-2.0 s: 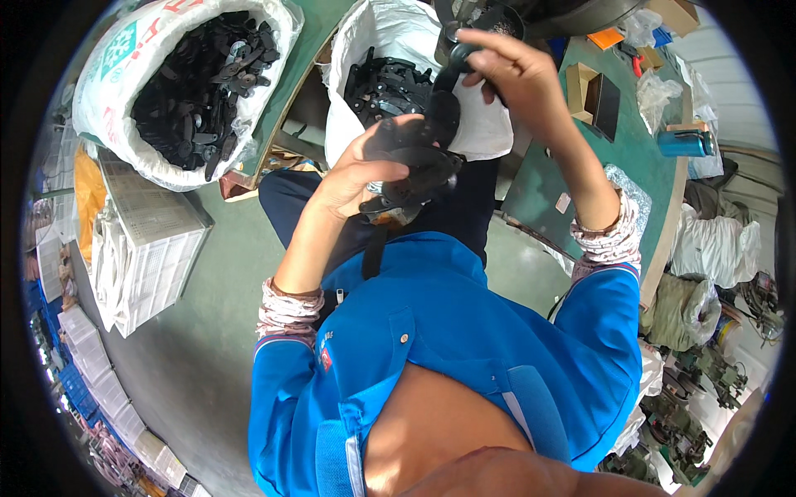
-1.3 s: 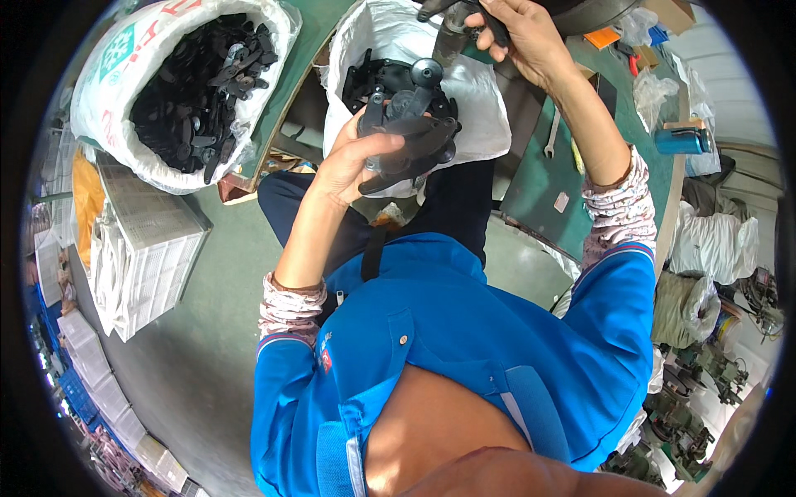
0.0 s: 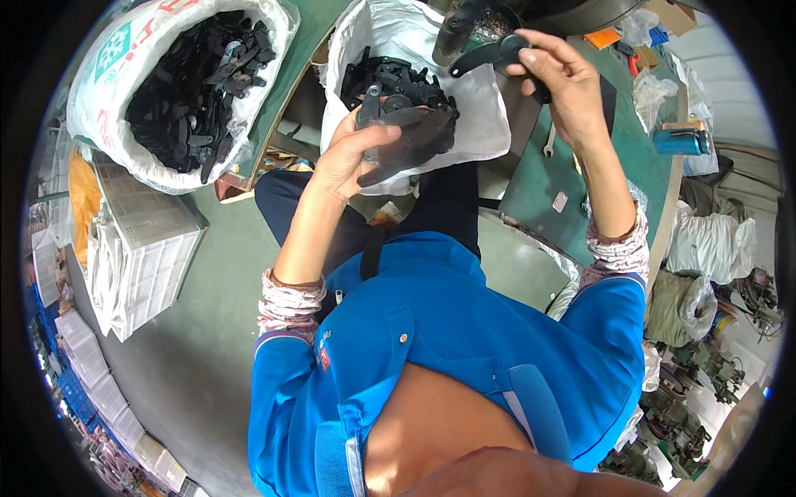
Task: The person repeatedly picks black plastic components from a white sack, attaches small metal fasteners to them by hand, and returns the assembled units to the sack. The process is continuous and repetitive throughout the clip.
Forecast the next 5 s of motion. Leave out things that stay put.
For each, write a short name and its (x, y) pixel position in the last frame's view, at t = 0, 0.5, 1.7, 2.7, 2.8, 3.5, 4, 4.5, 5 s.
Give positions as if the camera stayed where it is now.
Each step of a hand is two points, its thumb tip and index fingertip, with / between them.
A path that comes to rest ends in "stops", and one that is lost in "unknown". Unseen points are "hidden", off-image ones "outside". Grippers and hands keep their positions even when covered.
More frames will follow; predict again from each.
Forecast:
bunch of black plastic parts: (404, 137) (393, 128) (395, 105) (368, 91) (364, 87) (386, 87) (393, 85) (421, 114) (422, 118)
black plastic hinged arm: (507, 52) (507, 9) hidden hidden hidden hidden hidden hidden hidden
black plastic hinged arm: hidden hidden (433, 116) (447, 111) (445, 127) (499, 13) (462, 22) hidden hidden
black plastic hinged arm: hidden hidden hidden hidden hidden hidden (411, 123) (486, 75) (478, 75)
left hand: (396, 133)/(405, 105) (380, 123)/(385, 97) (395, 106)/(395, 87) (369, 90)/(368, 75) (371, 88)/(365, 72) (376, 84)/(388, 70) (394, 86)/(393, 76) (420, 123)/(414, 95) (418, 127)/(419, 99)
right hand: (524, 55)/(514, 34) outside (443, 95)/(444, 88) (465, 120)/(455, 106) (469, 129)/(456, 115) outside (422, 116)/(413, 121) (487, 92)/(462, 75) (479, 65)/(470, 60)

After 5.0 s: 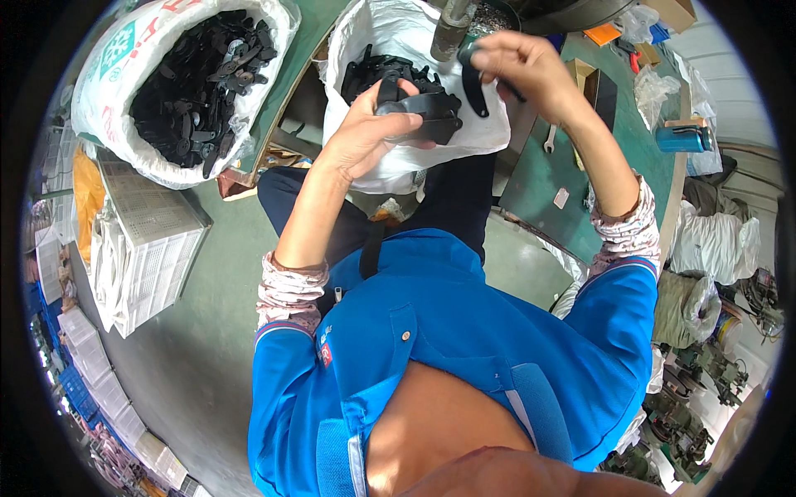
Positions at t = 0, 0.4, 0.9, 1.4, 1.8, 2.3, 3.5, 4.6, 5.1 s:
bunch of black plastic parts: (420, 112) (416, 97) (423, 113) (402, 94) (391, 104) (399, 136) (399, 110) (397, 126) (245, 100)
black plastic hinged arm: (475, 68) (500, 7) (455, 18) hidden hidden hidden hidden hidden hidden
black plastic hinged arm: hidden hidden hidden hidden hidden hidden (424, 104) (474, 9) outside
left hand: (417, 121)/(417, 94) (413, 102)/(414, 82) (440, 132)/(438, 100) (417, 106)/(403, 83) (408, 101)/(407, 82) (411, 123)/(439, 114) (417, 96)/(416, 83) (398, 93)/(413, 87) (266, 92)/(264, 86)
right hand: (476, 58)/(468, 54) outside (429, 104)/(421, 81) (442, 91)/(448, 83) (437, 110)/(441, 101) (471, 74)/(447, 64) (436, 104)/(431, 89) outside (517, 5)/outside

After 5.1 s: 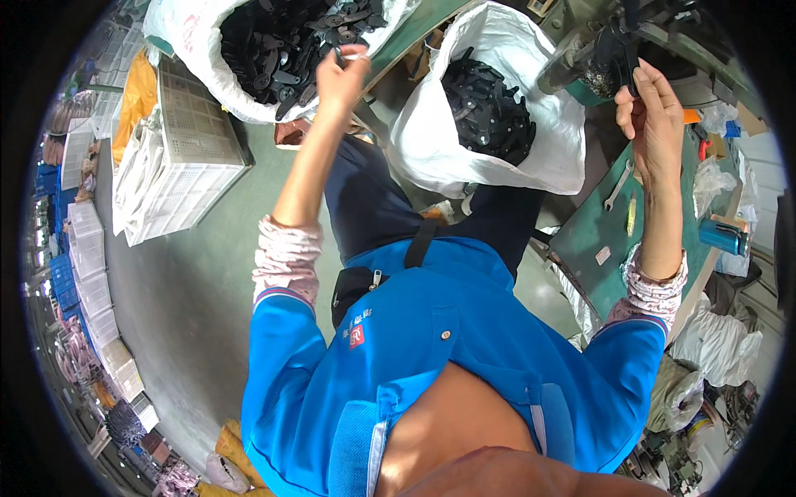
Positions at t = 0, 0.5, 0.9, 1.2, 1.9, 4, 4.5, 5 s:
left hand: (364, 58)/(363, 50) (330, 49)/(364, 4) (346, 37)/(362, 15) (339, 49)/(351, 23) (340, 51)/(347, 23) (360, 60)/(364, 30) (358, 50)/(366, 27) (297, 16)/(272, 10)
right hand: (634, 72)/(623, 60) (596, 254)/(597, 248) (631, 261)/(643, 255) (626, 253)/(641, 246) (629, 257)/(639, 251) unknown

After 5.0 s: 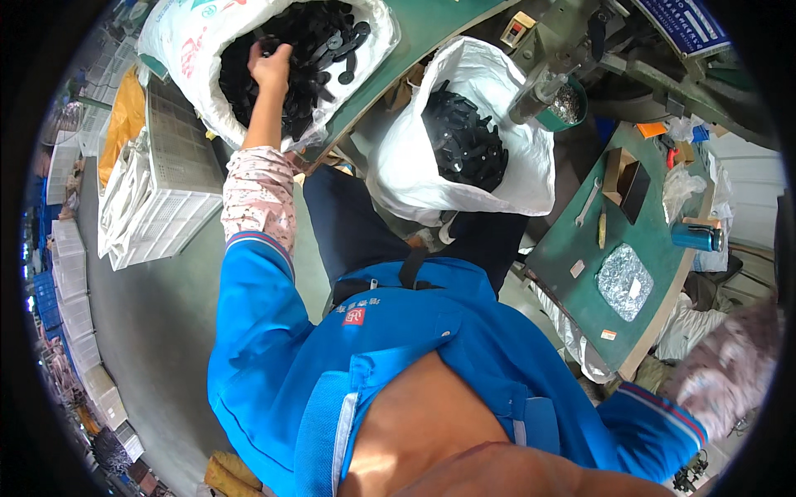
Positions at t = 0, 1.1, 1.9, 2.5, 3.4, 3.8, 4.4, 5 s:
bunch of black plastic parts: (269, 47) (405, 123) (439, 139) (447, 143) (473, 152) (468, 132) (475, 142) (485, 145)
black plastic hinged arm: hidden hidden (489, 152) (528, 170) (573, 98) (561, 92) (547, 94) hidden
left hand: (285, 48)/(262, 40) (398, 121)/(400, 96) (431, 128)/(448, 106) (430, 113)/(459, 111) (466, 124)/(489, 129) (455, 107)/(478, 123) (461, 119)/(492, 134) (465, 125)/(481, 131)
right hand: (696, 75)/(686, 49) (469, 141)/(466, 128) (481, 145)/(486, 125) (517, 173)/(525, 162) (583, 68)/(576, 51) (572, 57)/(558, 54) (529, 177)/(518, 158) (593, 76)/(587, 60)

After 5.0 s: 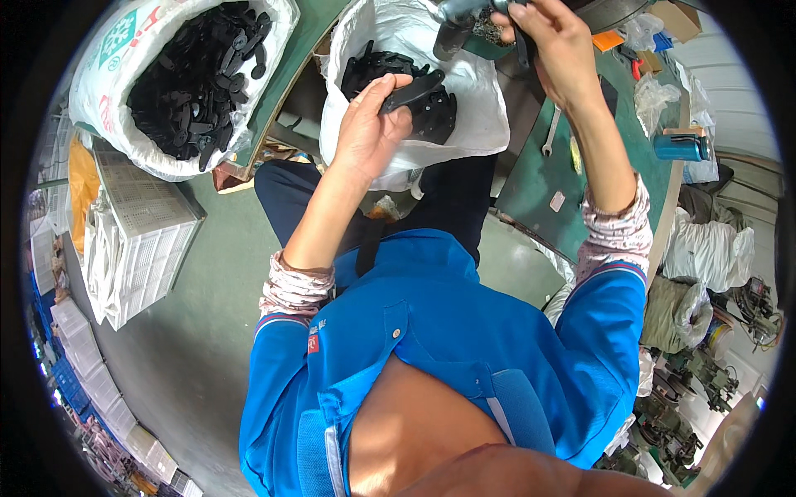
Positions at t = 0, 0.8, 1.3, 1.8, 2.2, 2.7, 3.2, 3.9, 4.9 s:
bunch of black plastic parts: hidden hidden hidden hidden hidden hidden (223, 62) (203, 75) (387, 79)
black plastic hinged arm: (498, 12) (478, 14) (478, 14) hidden hidden hidden hidden hidden hidden
black plastic arm with round end: hidden (415, 131) (384, 162) (388, 176) (383, 178) (373, 186) (389, 180) (459, 142) (426, 98)
left hand: (384, 77)/(404, 78) (397, 99)/(402, 97) (221, 103)/(176, 103) (207, 103)/(207, 62) (209, 112)/(248, 65) (211, 104)/(230, 71) (213, 74)/(210, 53) (199, 60)/(199, 59) (398, 82)/(409, 68)
right hand: outside (440, 134)/(429, 124) (416, 177)/(405, 164) (416, 193)/(408, 179) (412, 198)/(405, 184) (404, 202)/(396, 189) (413, 202)/(411, 187) (448, 173)/(446, 146) (437, 92)/(429, 82)

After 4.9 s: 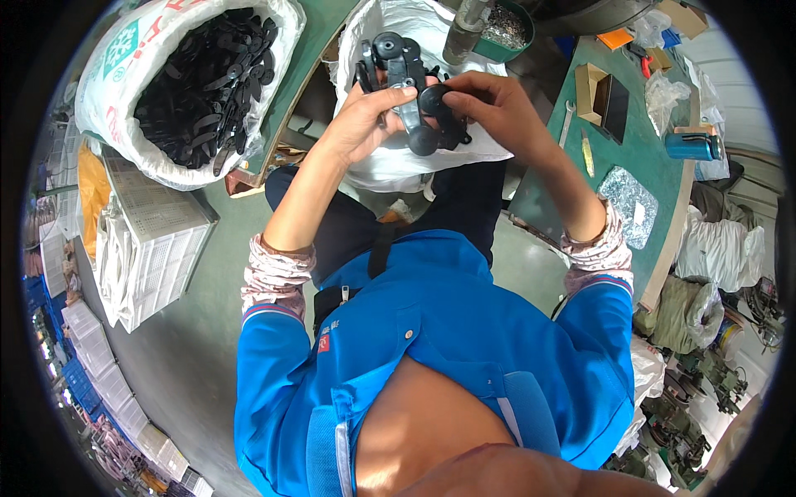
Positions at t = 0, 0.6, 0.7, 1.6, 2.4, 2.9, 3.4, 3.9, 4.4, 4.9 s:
bunch of black plastic parts: (398, 84) (400, 81) (391, 83) (397, 90) (397, 92) (402, 96) (404, 122) (413, 118) (381, 88) (397, 101)
black plastic arm with round end: (438, 104) (512, 13) (499, 11) (503, 17) hidden hidden hidden hidden hidden hidden
black plastic hinged arm: hidden hidden hidden (518, 76) (496, 17) (497, 24) hidden hidden hidden hidden
black plastic hinged arm: hidden hidden hidden hidden hidden (433, 68) (462, 84) (495, 12) hidden hidden
left hand: (409, 88)/(419, 73) (403, 72)/(409, 68) (398, 68)/(404, 64) (412, 81)/(426, 81) (410, 78)/(414, 80) (410, 79)/(419, 82) (418, 100)/(442, 114) (422, 90)/(435, 89) (402, 81)/(407, 62) (385, 66)/(435, 67)
right hand: (449, 97)/(440, 87) outside outside (510, 76)/(503, 59) outside (485, 4)/(474, 6) (472, 76)/(439, 70) outside (458, 59)/(460, 42) (459, 130)/(445, 104)

